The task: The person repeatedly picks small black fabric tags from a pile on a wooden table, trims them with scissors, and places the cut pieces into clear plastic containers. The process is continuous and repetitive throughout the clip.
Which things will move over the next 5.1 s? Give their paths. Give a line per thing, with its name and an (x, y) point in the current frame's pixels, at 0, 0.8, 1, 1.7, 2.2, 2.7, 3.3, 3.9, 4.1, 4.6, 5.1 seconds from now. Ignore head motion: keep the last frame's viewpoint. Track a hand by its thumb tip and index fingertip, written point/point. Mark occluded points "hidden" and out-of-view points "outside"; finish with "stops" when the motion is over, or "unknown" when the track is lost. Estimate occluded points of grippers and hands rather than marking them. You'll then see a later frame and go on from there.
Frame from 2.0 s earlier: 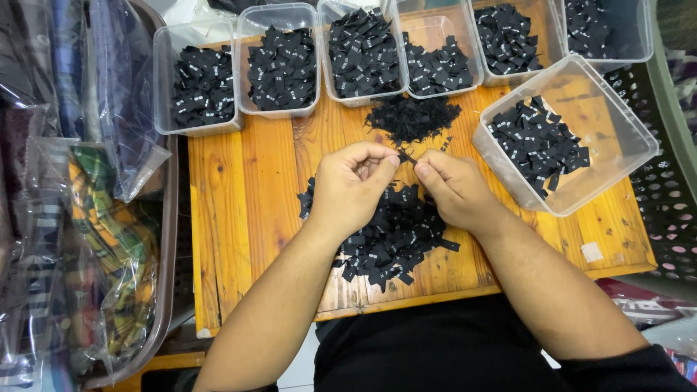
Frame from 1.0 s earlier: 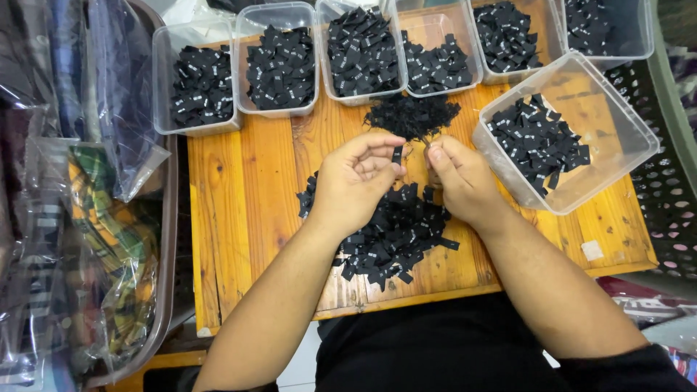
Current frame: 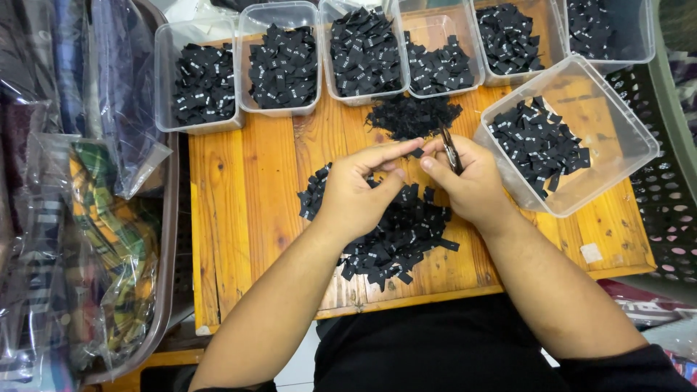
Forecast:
small black thread snips: (451, 152) (442, 158) (443, 158) (433, 152) (412, 159) (412, 161) (412, 159) (409, 159) (409, 158) (407, 158) (424, 146)
small black fabric tag: (417, 152) (409, 163) (410, 163) (397, 151) stops
left hand: (403, 170)/(416, 141) (399, 168)/(402, 155) (403, 168)/(404, 156) (392, 155)/(395, 147) stops
right hand: (425, 159)/(423, 150) (418, 168)/(415, 160) (417, 167)/(416, 159) (440, 149)/(416, 161) (415, 168)/(416, 177) (416, 168)/(416, 180) (416, 165)/(416, 179) (417, 165)/(419, 180) (416, 164)/(419, 180) (414, 162)/(414, 180) (431, 150)/(421, 171)

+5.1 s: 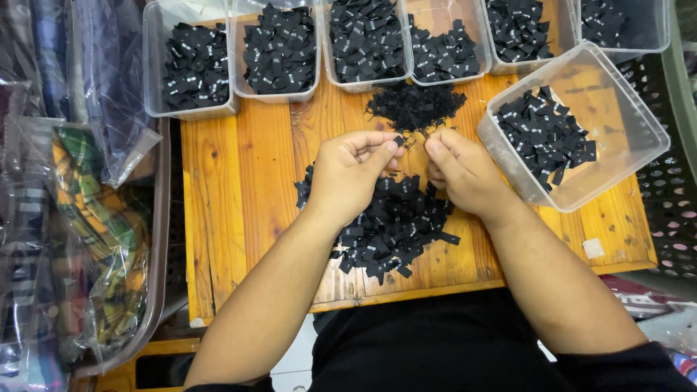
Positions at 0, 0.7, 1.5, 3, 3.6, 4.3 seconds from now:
small black thread snips: (426, 136) (447, 147) (590, 90) (586, 20) (432, 174) (442, 152)
small black fabric tag: (399, 142) (404, 158) (534, 101) hidden hidden hidden
left hand: (393, 146)/(398, 135) (390, 162)/(407, 141) (408, 166)/(406, 148) (387, 154)/(396, 144) (398, 186)/(406, 177) (384, 168)/(398, 160)
right hand: (433, 141)/(422, 162) (419, 147)/(418, 146) (531, 89)/(538, 87) (588, 23)/(580, 21) (432, 182)/(418, 142) (425, 152)/(422, 147)

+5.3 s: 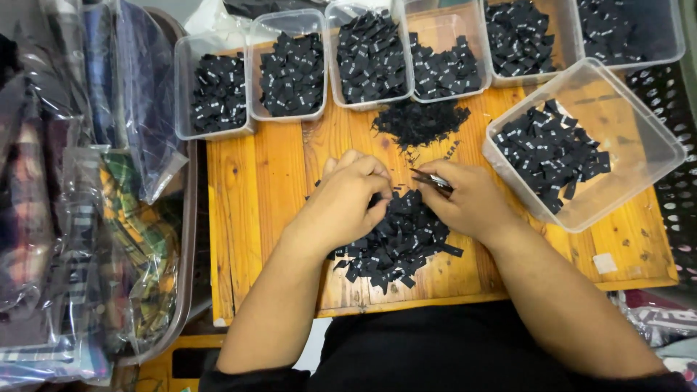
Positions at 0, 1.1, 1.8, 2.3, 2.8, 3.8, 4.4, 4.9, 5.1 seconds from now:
small black thread snips: (433, 182) (438, 182) (448, 172) (446, 175) (437, 186) (416, 175) (424, 166) (417, 169) (417, 171)
small black fabric tag: hidden (406, 188) (408, 187) (408, 179) (408, 175) (406, 170) (403, 165) stops
left hand: (382, 207)/(386, 201) (398, 200)/(404, 194) (397, 204)/(407, 175) (403, 180)/(401, 172) (410, 183)/(406, 169) (398, 171)/(407, 168) (395, 174)/(403, 161) (395, 171)/(398, 159) (399, 167)/(404, 163)
right hand: (416, 180)/(412, 175) (416, 184)/(410, 177) (421, 183)/(419, 176) (409, 183)/(412, 173) (404, 197)/(406, 189) (429, 179)/(422, 199) (437, 168)/(422, 196) (428, 174)/(422, 196) (426, 175)/(422, 196)

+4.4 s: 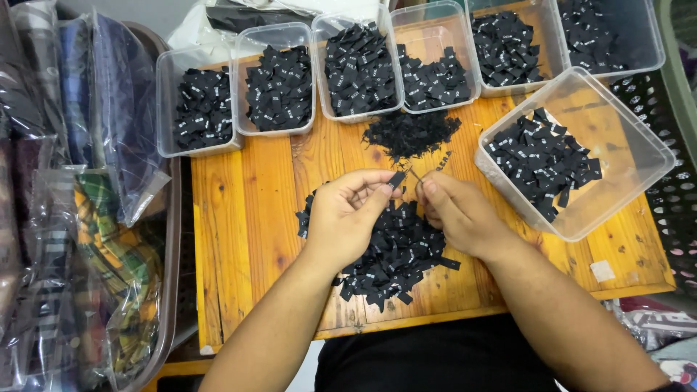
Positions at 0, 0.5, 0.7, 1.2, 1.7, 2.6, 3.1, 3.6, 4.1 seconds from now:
small black thread snips: (417, 179) (411, 182) (410, 183) (407, 181) (413, 163) (422, 158) (436, 152) (437, 177) (437, 179)
small black fabric tag: (396, 179) (397, 177) (398, 177) (401, 176) (407, 160) (385, 161) (387, 159) (388, 165) (403, 175)
left hand: (388, 188)/(397, 174) (389, 184)/(391, 172) (392, 181)/(397, 177) (397, 181)/(402, 181) (403, 159)/(408, 160) (373, 167)/(389, 150) (368, 165)/(384, 147) (389, 170)/(387, 156) (406, 181)/(406, 163)
right hand: (431, 180)/(417, 209) (421, 187)/(417, 209) (420, 188)/(417, 209) (416, 183)/(416, 208) (419, 163)/(426, 190) (426, 161)/(418, 185) (442, 156)/(423, 174) (412, 179)/(413, 170) (413, 184)/(412, 179)

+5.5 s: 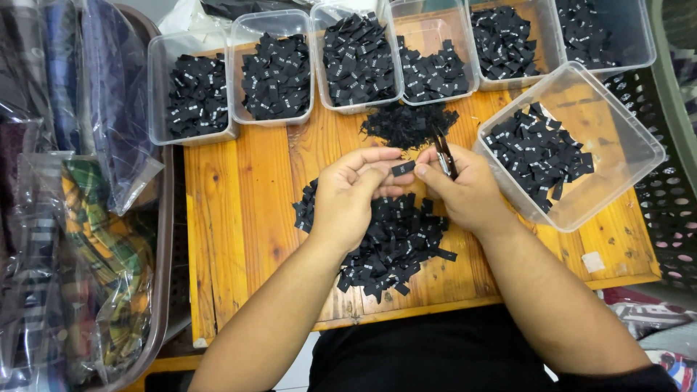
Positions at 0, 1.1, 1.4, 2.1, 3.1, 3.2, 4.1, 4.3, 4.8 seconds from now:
small black thread snips: (445, 156) (409, 162) (409, 160) (419, 153) (448, 157) (449, 161) (428, 164) (425, 167) (469, 170)
small black fabric tag: (403, 168) (399, 154) (401, 153) (403, 147) (410, 156) (410, 157) hidden hidden hidden
left hand: (385, 169)/(397, 150) (398, 157)/(389, 142) (399, 157)/(390, 144) (400, 152)/(392, 139) (410, 168)/(412, 146) (412, 165)/(412, 151) (495, 59)/(487, 36) (502, 43)/(523, 28) (384, 142)/(390, 126)
right hand: (417, 168)/(415, 164) (416, 169)/(405, 192) (418, 166)/(409, 192) (428, 150)/(415, 179) (423, 156)/(423, 149) (421, 157)/(422, 148) (417, 168)/(416, 148) (415, 170)/(416, 152) (451, 162)/(438, 160)

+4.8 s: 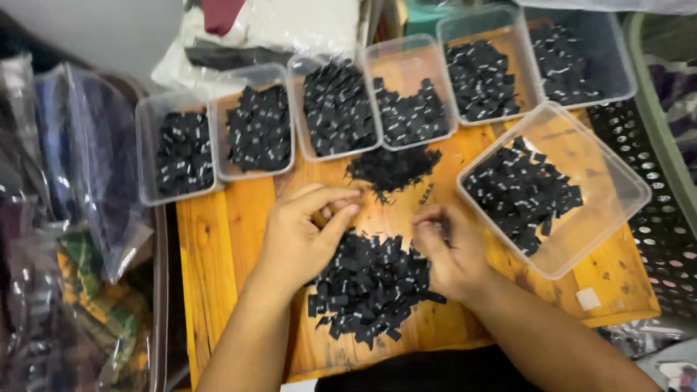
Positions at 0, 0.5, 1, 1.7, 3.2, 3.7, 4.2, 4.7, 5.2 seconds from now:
small black thread snips: (443, 230) (429, 252) (426, 239) (422, 233) (430, 228) (412, 215) (410, 224) (396, 233) (394, 234)
small black fabric tag: hidden hidden (333, 225) (385, 234) (396, 217) (390, 209) (382, 213) (381, 221) (383, 221)
left hand: (357, 207)/(362, 194) (318, 223)/(329, 220) (329, 224)/(330, 221) (376, 233)/(374, 231) (392, 218)/(389, 209) (378, 215)/(387, 210) (380, 218)/(384, 211) (382, 223)/(386, 220) (381, 225)/(383, 224)
right hand: (426, 222)/(414, 218) (404, 245)/(403, 232) (405, 235)/(401, 225) (399, 239)/(396, 231) (404, 227)/(403, 222) (417, 219)/(395, 214) (419, 232)/(400, 241) (395, 234)/(387, 242) (399, 238)/(396, 253)

